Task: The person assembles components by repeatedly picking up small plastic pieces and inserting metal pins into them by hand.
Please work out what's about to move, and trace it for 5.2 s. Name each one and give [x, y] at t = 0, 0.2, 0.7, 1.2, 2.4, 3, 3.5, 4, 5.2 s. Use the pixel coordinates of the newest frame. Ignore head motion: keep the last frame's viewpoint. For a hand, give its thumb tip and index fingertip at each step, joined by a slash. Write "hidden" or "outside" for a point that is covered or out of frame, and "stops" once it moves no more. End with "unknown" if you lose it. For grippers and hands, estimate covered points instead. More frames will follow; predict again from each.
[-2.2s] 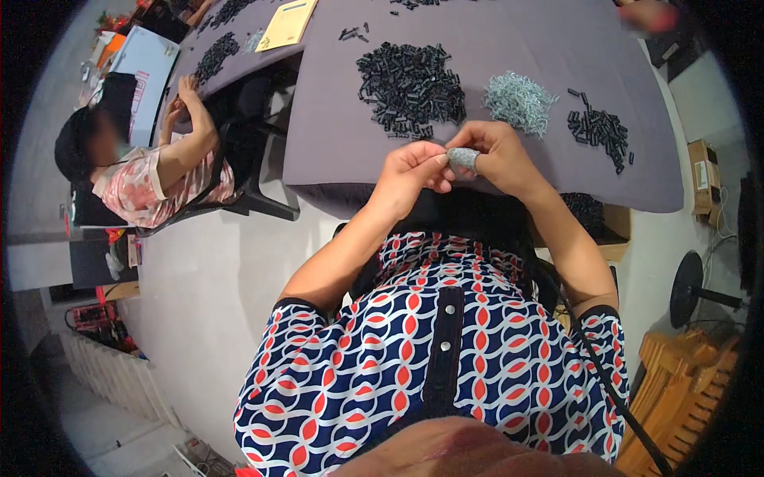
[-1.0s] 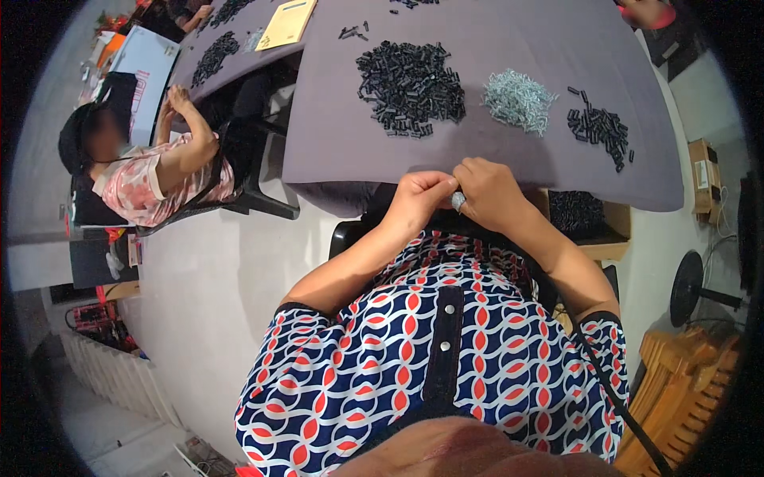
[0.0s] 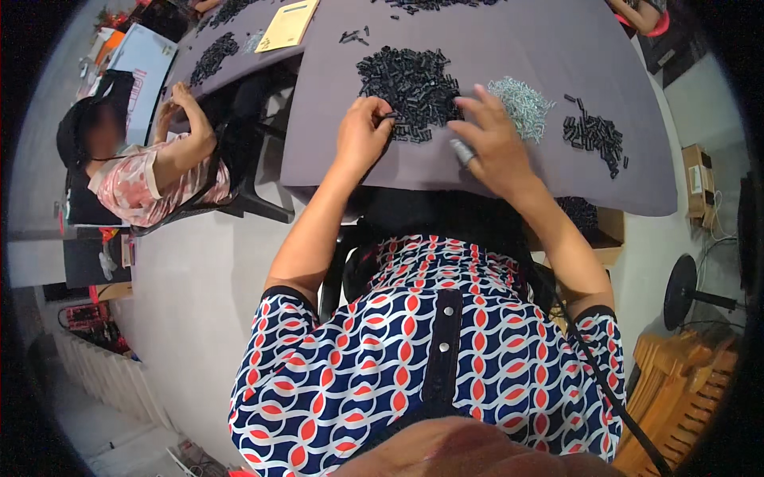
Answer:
small black plastic piece: [389, 116] [385, 116] [422, 156] [422, 152] [405, 146] [435, 157] [438, 163] hidden [434, 178]
small black plastic piece: hidden hidden [439, 150] [439, 150] [439, 150] [439, 150] [439, 150] [439, 150] [439, 175]
left hand: [392, 122]/[384, 113] [386, 120]/[380, 111] [413, 163]/[417, 153] [418, 158]/[419, 150] [401, 146]/[412, 145] [428, 160]/[435, 158] [430, 165]/[439, 159] [439, 204]/[449, 201] [425, 172]/[437, 176]
right hand: [461, 145]/[458, 126] [440, 144]/[431, 129] [485, 143]/[480, 122] [479, 156]/[484, 122] [484, 126]/[481, 117] [454, 163]/[447, 155] [451, 172]/[446, 160] [449, 208]/[449, 193] [457, 177]/[448, 172]

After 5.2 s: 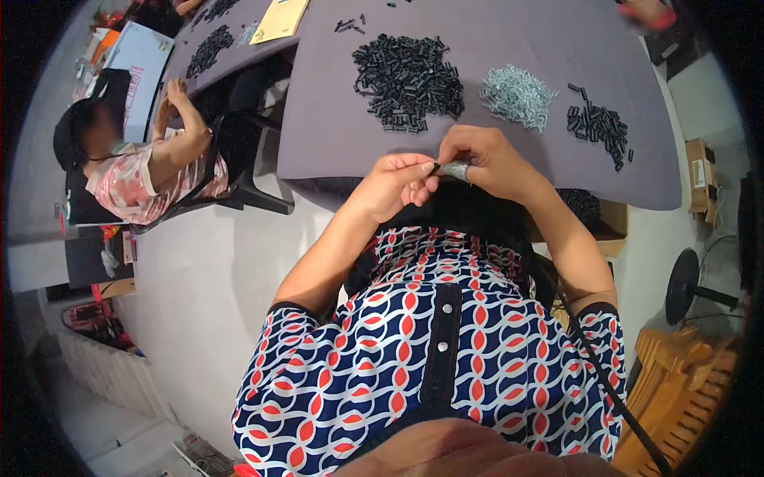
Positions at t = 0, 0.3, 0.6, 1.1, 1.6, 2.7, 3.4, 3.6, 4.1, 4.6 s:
small black plastic piece: [434, 168] [439, 167] [440, 179] [442, 161] [442, 157] [450, 150] [450, 176] hidden hidden hidden
left hand: [425, 162]/[437, 165] [433, 164]/[442, 167] [436, 172]/[443, 177] [432, 160]/[442, 165] [435, 155]/[444, 159] [447, 159]/[451, 155] [439, 171]/[449, 174] [446, 182]/[452, 180] [443, 184]/[449, 182] [440, 191]/[449, 196]
right hand: [458, 167]/[449, 162] [462, 167]/[453, 161] [458, 173]/[454, 167] [455, 160]/[442, 142] [454, 157]/[453, 152] [471, 135]/[470, 138] [456, 168]/[460, 168] [456, 174]/[461, 173] [451, 181]/[459, 176] [465, 194]/[462, 186]

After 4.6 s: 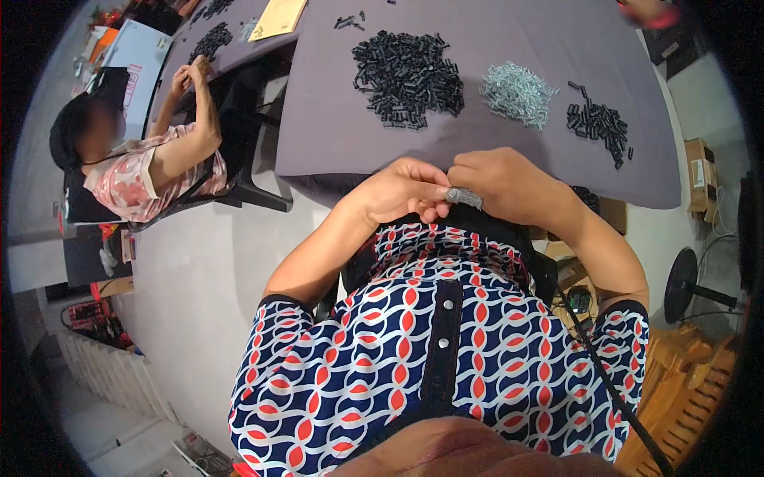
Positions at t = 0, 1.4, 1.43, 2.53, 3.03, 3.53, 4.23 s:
small black plastic piece: hidden hidden hidden hidden [381, 124] [398, 124] [390, 113]
left hand: [440, 187]/[449, 192] [442, 168]/[454, 170] [442, 169]/[453, 171] [389, 119]/[386, 115] [371, 123]/[375, 118] [392, 127]/[391, 118] [387, 117]/[386, 108]
right hand: [466, 190]/[462, 182] [451, 183]/[456, 167] [451, 183]/[456, 167] [521, 123]/[526, 97] [486, 120]/[486, 94] [500, 141]/[490, 114] [492, 123]/[489, 115]

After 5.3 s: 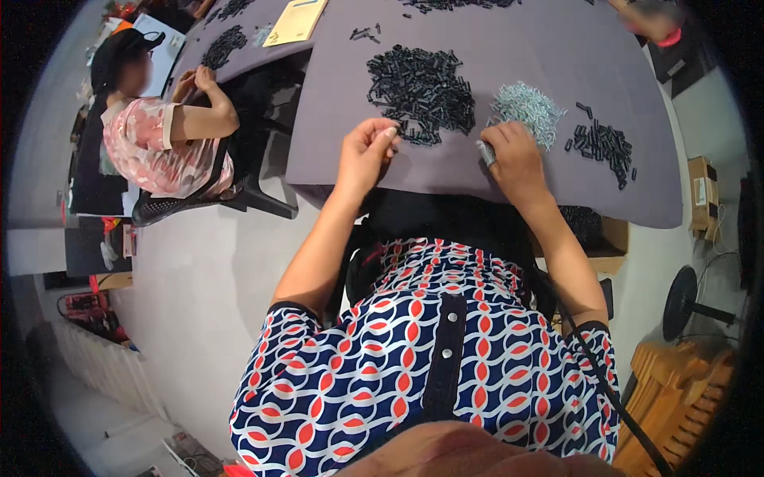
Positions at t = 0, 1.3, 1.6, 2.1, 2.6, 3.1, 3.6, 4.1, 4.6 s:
small black plastic piece: [395, 131] [434, 177] [414, 160] [419, 161] [423, 164] [434, 170] [460, 171] [460, 172] [455, 167]
left hand: [393, 130]/[397, 128] [427, 175]/[436, 174] [409, 163]/[416, 162] [415, 164]/[422, 163] [419, 167]/[426, 166] [431, 172]/[437, 171] [453, 172]/[460, 172] [454, 173]/[461, 175] [448, 168]/[455, 170]
right hand: [491, 150]/[489, 140] [455, 177]/[443, 164] [456, 147]/[448, 135] [463, 148]/[454, 135] [475, 153]/[466, 141] [468, 159]/[462, 148] [475, 164]/[465, 159] [466, 164]/[463, 160] [462, 164]/[459, 158]

